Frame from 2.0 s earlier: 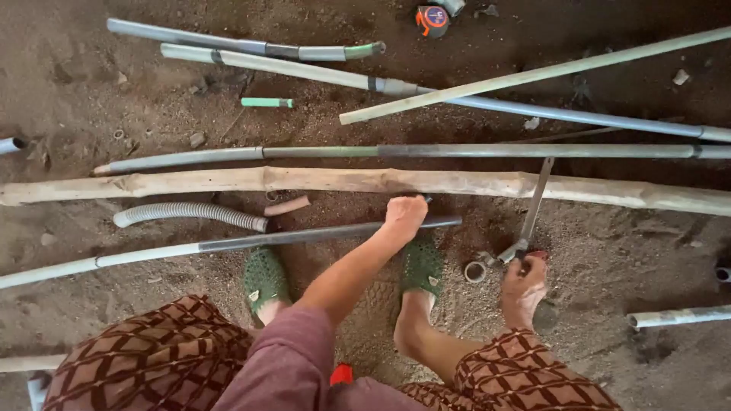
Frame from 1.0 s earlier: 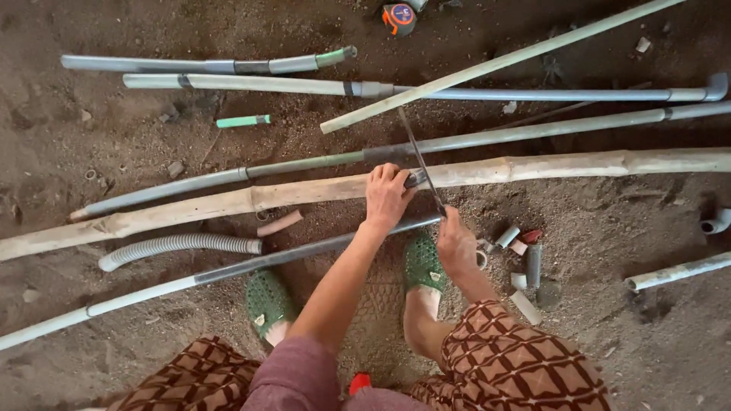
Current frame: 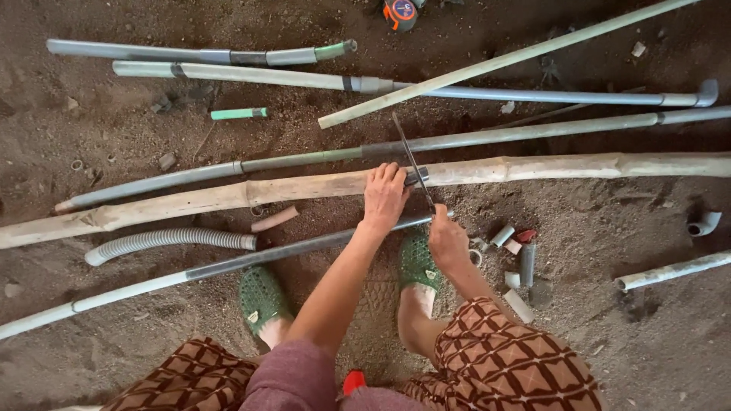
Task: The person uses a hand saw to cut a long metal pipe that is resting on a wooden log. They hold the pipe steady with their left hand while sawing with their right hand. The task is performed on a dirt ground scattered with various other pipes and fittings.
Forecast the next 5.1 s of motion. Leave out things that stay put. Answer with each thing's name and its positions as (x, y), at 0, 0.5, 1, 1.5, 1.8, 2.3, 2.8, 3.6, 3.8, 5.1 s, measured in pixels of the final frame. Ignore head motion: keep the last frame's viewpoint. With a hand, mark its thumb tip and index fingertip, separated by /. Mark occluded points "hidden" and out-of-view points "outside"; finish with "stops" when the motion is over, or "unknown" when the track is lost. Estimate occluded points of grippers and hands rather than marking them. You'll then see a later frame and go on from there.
right hand: (436, 226)/(434, 206) (434, 222)/(434, 201) (430, 212)/(433, 204) (431, 217)/(435, 205) (430, 213)/(433, 206) (427, 208)/(428, 201) (437, 231)/(435, 214) (442, 237)/(443, 208) (439, 233)/(440, 211) (438, 226)/(439, 215)

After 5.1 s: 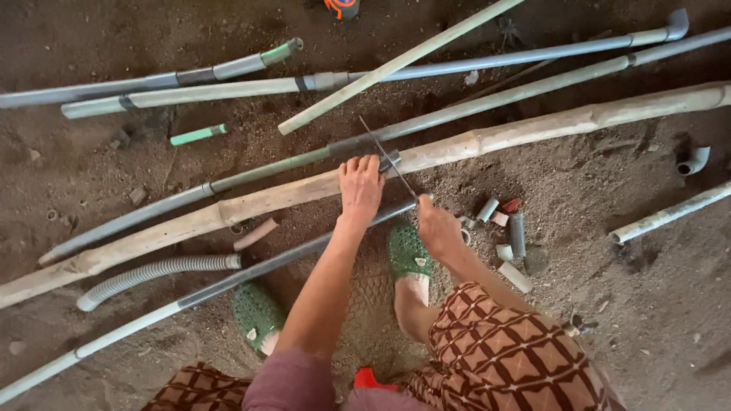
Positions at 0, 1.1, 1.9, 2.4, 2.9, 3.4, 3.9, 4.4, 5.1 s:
thin hand saw with dark handle: (389, 159) (384, 154) (411, 134) (492, 165) (465, 198) (511, 125) outside (269, 156) (270, 173)
short dark gray pipe piece: (388, 161) (389, 162) (385, 162) (358, 165) (317, 169) (250, 177) (258, 159) (273, 174) (280, 181)
left hand: (383, 178)/(376, 162) (382, 179)/(376, 164) (382, 177)/(373, 165) (532, 337)/(517, 330) unknown
right hand: (421, 213)/(421, 201) (418, 208)/(414, 201) (421, 201)/(422, 192) (481, 233)/(476, 224) (471, 252)/(462, 258) (530, 164)/(532, 160) (362, 66)/(367, 69) (308, 196)/(309, 188) (312, 211)/(314, 201)

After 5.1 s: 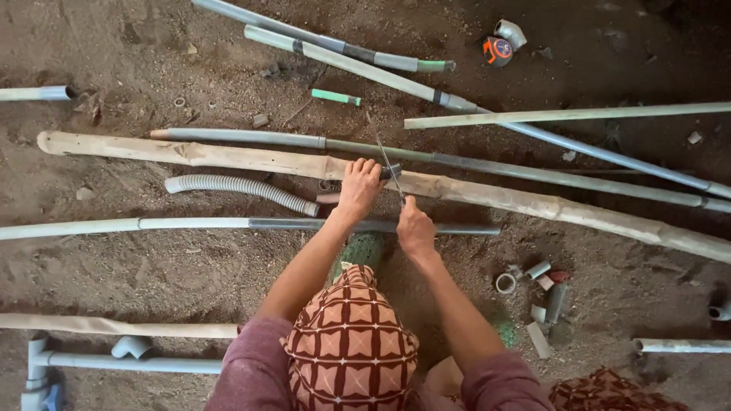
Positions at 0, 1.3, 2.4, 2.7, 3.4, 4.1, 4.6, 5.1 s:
right hand: (406, 208)/(408, 202) (405, 211)/(409, 211) (411, 216)/(410, 206) (411, 218)/(409, 211) (414, 221)/(412, 220) (409, 207)/(409, 199) (411, 216)/(410, 219) (410, 216)/(411, 214)

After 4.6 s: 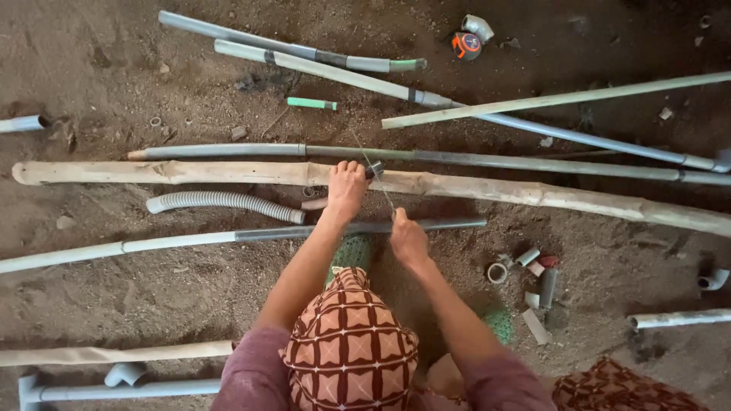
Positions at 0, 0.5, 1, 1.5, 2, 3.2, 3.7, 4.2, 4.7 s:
thin hand saw with dark handle: (372, 170) (377, 176) (376, 173) (370, 165) (375, 172) (366, 153) (373, 166) (374, 162) (375, 169)
right hand: (396, 219)/(396, 222) (395, 218)/(396, 216) (395, 220)/(394, 221) (392, 210)/(392, 209) (399, 220)/(397, 217) (392, 209)/(394, 198) (398, 215)/(401, 203) (395, 213)/(396, 201) (395, 212)/(396, 208)

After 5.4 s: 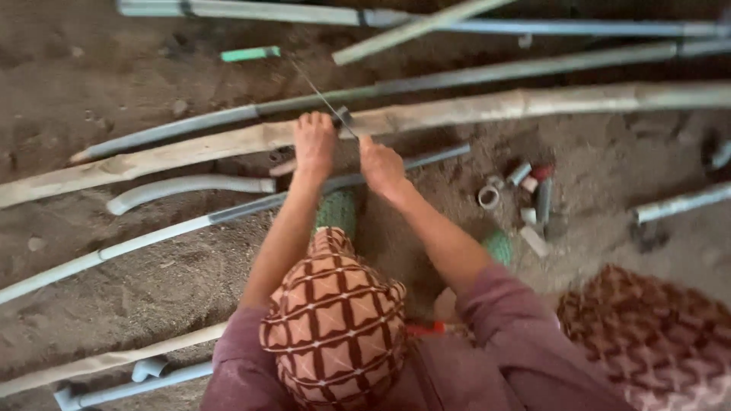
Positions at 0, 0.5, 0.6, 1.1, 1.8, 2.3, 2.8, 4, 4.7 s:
thin hand saw with dark handle: (326, 103) (332, 110) (330, 112) (327, 103) (330, 108) (336, 118) (338, 119) (336, 113) (341, 122)
left hand: (329, 128)/(323, 122) (295, 127)/(289, 125) (265, 128)/(259, 136) (291, 156)/(285, 148) (338, 139)/(326, 129) (339, 142)/(331, 129) (341, 138)/(327, 125) stops
right hand: (370, 153)/(365, 139) (365, 144)/(369, 147) (365, 143)/(367, 149) (365, 151)/(366, 145) (362, 156)/(366, 151) (370, 161)/(375, 153) (374, 164)/(376, 161) stops

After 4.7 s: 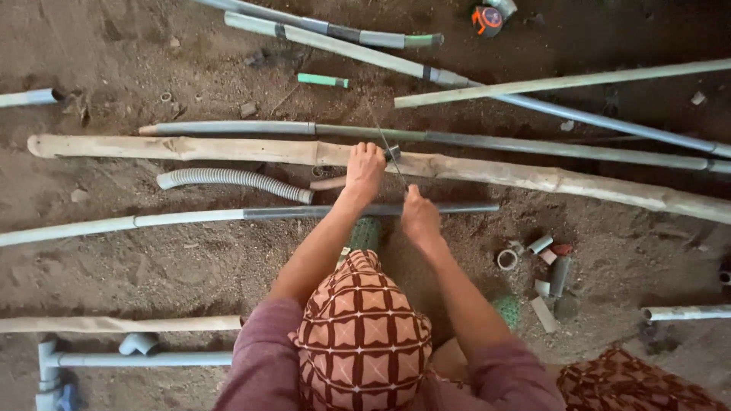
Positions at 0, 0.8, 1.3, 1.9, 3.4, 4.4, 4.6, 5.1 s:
thin hand saw with dark handle: (391, 154) (387, 147) (384, 139) (390, 154) (386, 146) (388, 151) (390, 156) (388, 146)
right hand: (411, 204)/(410, 198) (407, 198)/(408, 195) (409, 193)/(408, 180) (410, 206)/(408, 201) (408, 203)/(408, 194) (406, 196)/(406, 190) (407, 204)/(410, 195) (408, 201)/(410, 189)

